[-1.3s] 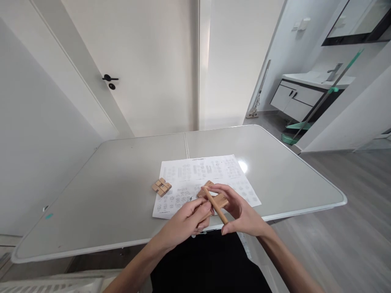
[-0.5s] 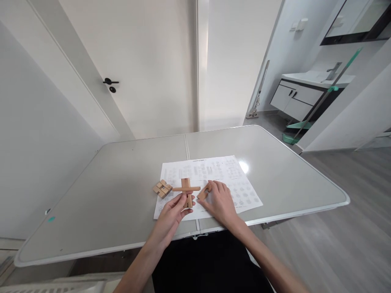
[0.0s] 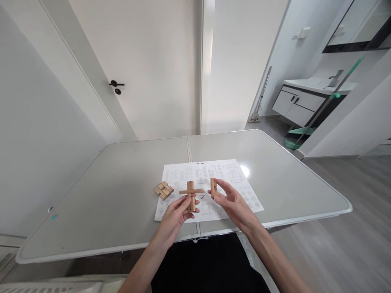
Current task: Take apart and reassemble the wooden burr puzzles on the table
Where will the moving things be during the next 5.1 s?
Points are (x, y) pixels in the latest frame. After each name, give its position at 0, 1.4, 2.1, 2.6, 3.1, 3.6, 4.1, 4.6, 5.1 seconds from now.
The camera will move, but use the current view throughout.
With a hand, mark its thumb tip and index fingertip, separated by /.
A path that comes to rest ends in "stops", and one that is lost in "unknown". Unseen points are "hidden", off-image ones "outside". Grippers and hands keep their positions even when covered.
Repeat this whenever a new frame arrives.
dark wooden slotted puzzle piece: (191, 195) (196, 206) (197, 206) (199, 205) (208, 196) (216, 190) (211, 188) (235, 163) (234, 162)
dark wooden slotted puzzle piece: (192, 191) (191, 195) (195, 196) (198, 198) (207, 191) (213, 187) (209, 185) (234, 163) (234, 162)
dark wooden notched puzzle piece: (213, 187) (202, 197) (201, 199) (202, 201) (211, 194) (217, 190) (212, 189) (236, 165) (235, 163)
left hand: (191, 197)/(196, 195) (196, 202)/(198, 212) (196, 202)/(200, 192) (197, 202)/(203, 200) (206, 193)/(212, 193) (205, 192)/(206, 183) (203, 188)/(210, 191) (174, 192)/(163, 179) (175, 193)/(167, 179)
right hand: (216, 197)/(215, 180) (211, 201)/(208, 199) (208, 204)/(208, 203) (209, 206)/(210, 207) (217, 199)/(217, 198) (220, 194)/(219, 194) (216, 193)/(216, 195) (236, 166)/(241, 167) (242, 171)/(249, 166)

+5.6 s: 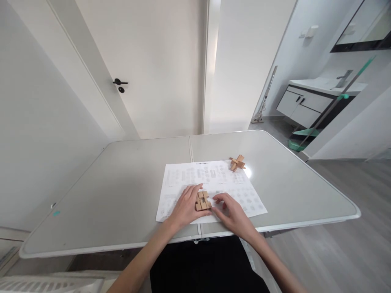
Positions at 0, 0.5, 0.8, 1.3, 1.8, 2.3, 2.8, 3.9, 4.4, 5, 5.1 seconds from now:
light wooden notched puzzle block: (198, 202) (194, 199) (192, 196) (197, 195) (203, 201) (199, 196) (201, 197) (197, 199) (199, 202) (192, 198) (192, 198)
light wooden notched puzzle block: (207, 200) (212, 198) (214, 196) (208, 191) (204, 194) (199, 195) (201, 196) (197, 196) (199, 199) (192, 195) (191, 195)
left hand: (212, 214)/(205, 187) (202, 211)/(196, 191) (197, 206)/(195, 188) (198, 200)/(206, 198) (206, 200)/(207, 212) (202, 201)/(197, 217) (206, 206)/(201, 222) (203, 210)/(199, 190) (204, 213)/(201, 195) (197, 208)/(191, 189) (196, 208)/(191, 189)
right hand: (214, 208)/(213, 202) (214, 206)/(213, 203) (219, 203)/(215, 198) (212, 200)/(208, 193) (209, 199)/(206, 194) (208, 201)/(201, 194) (209, 201)/(207, 198) (204, 199)/(200, 191) (205, 201)/(202, 196) (202, 210)/(205, 205) (204, 209)/(204, 205)

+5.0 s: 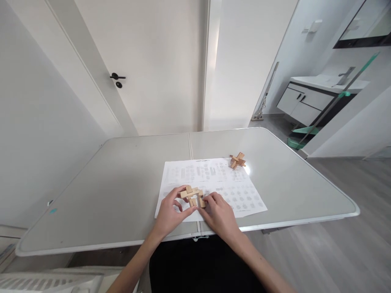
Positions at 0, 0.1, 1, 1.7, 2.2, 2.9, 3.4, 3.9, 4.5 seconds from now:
light wooden notched puzzle block: (191, 196) (191, 196) (199, 205) (199, 204) (201, 213) (236, 177) (230, 171) stops
light wooden notched puzzle block: (202, 201) (203, 200) (205, 203) (203, 203) (204, 212) (237, 178) (230, 171) stops
light wooden notched puzzle block: (191, 193) (190, 193) (197, 200) (195, 199) (196, 210) (235, 176) (230, 171) stops
left hand: (196, 205)/(190, 187) (195, 206)/(190, 187) (202, 217)/(205, 194) (202, 217)/(203, 193) (205, 230)/(209, 200) (156, 190)/(155, 179) (157, 198)/(153, 185) (154, 199)/(152, 187) (152, 198)/(151, 188)
right hand: (201, 207)/(204, 202) (203, 207)/(203, 202) (210, 208)/(204, 203) (208, 212)/(205, 202) (209, 210)/(202, 216) (240, 178)/(240, 183) (240, 189)/(238, 191) (238, 190)/(235, 192) (236, 192)/(233, 193)

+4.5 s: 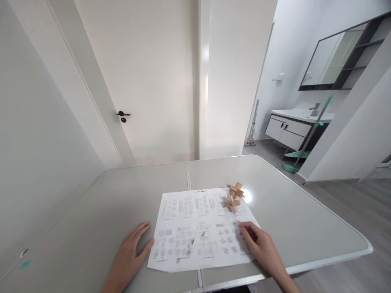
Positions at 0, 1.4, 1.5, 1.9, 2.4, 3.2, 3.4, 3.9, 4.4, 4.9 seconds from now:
dark wooden slotted puzzle piece: (236, 190) (236, 190) (236, 190) (236, 190) (236, 191) (195, 216) (193, 218) (193, 219) stops
dark wooden slotted puzzle piece: (236, 190) (236, 190) (236, 190) (236, 190) (236, 191) (195, 216) stops
dark wooden notched puzzle piece: (236, 191) (236, 191) (236, 191) (236, 191) (237, 192) (197, 215) stops
left hand: (151, 240)/(150, 227) (155, 245)/(153, 228) (155, 245)/(153, 228) (155, 245)/(153, 229) (155, 245)/(153, 230) (186, 206)/(191, 198) (186, 205)/(193, 201) (187, 207)/(193, 206) (202, 233)/(197, 203) (203, 236)/(197, 204)
right hand: (242, 229)/(239, 231) (243, 228)/(240, 230) (243, 228)/(240, 230) (243, 228)/(241, 229) (241, 189)/(244, 192) (203, 208)/(204, 215) stops

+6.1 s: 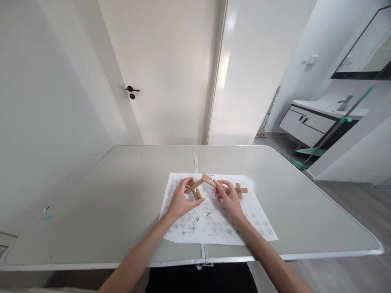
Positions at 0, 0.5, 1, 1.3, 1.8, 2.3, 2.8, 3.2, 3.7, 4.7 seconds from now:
dark wooden slotted puzzle piece: (196, 193) (199, 196) (202, 200) (203, 204) (201, 202) (202, 205) (205, 207) (205, 200) (206, 197) (179, 179)
dark wooden slotted puzzle piece: (194, 186) (197, 190) (200, 194) (204, 193) (207, 192) (211, 191) (208, 183) (203, 188) (205, 189) (180, 174)
dark wooden notched puzzle piece: (209, 181) (207, 197) (205, 204) (204, 209) (204, 209) (204, 209) (206, 211) (206, 203) (205, 206) (180, 185)
left hand: (203, 199)/(194, 179) (205, 205)/(199, 182) (207, 212)/(201, 182) (209, 221)/(205, 186) (203, 203)/(209, 186) (196, 200)/(213, 191) (204, 203)/(215, 198) (207, 207)/(207, 200) (209, 211)/(209, 194) (184, 186)/(176, 174)
right hand: (218, 184)/(216, 184) (207, 194)/(206, 194) (209, 193)/(205, 191) (211, 193)/(208, 194) (212, 191)/(211, 192) (211, 191)/(210, 192) (214, 186)/(213, 189) (214, 187)/(210, 184) (212, 190)/(207, 187) (213, 190)/(211, 187)

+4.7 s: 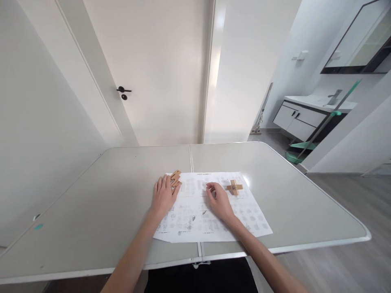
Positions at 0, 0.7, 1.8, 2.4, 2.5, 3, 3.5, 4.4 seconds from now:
dark wooden slotted puzzle piece: (175, 175) (170, 174) (166, 178) stops
light wooden notched puzzle block: (234, 187) (234, 186) (206, 189) (196, 193) (195, 194) (195, 196) (196, 197) (195, 194)
light wooden notched puzzle block: (234, 187) (235, 186) (206, 189) (196, 193) (195, 194) stops
light wooden notched puzzle block: (234, 187) (234, 186) (205, 189) (194, 193) stops
left hand: (180, 187)/(172, 175) (177, 186)/(169, 176) (194, 194)/(195, 185) (199, 204)/(195, 183) (199, 205)/(195, 182) (198, 205)/(196, 185) (199, 208)/(196, 187) (200, 201)/(195, 185)
right hand: (209, 190)/(207, 187) (221, 184)/(230, 177) (205, 194)/(208, 197) (205, 191)/(201, 190) (205, 191)/(201, 193) (201, 201)/(198, 203) (201, 203)/(200, 204) (198, 202)/(202, 200)

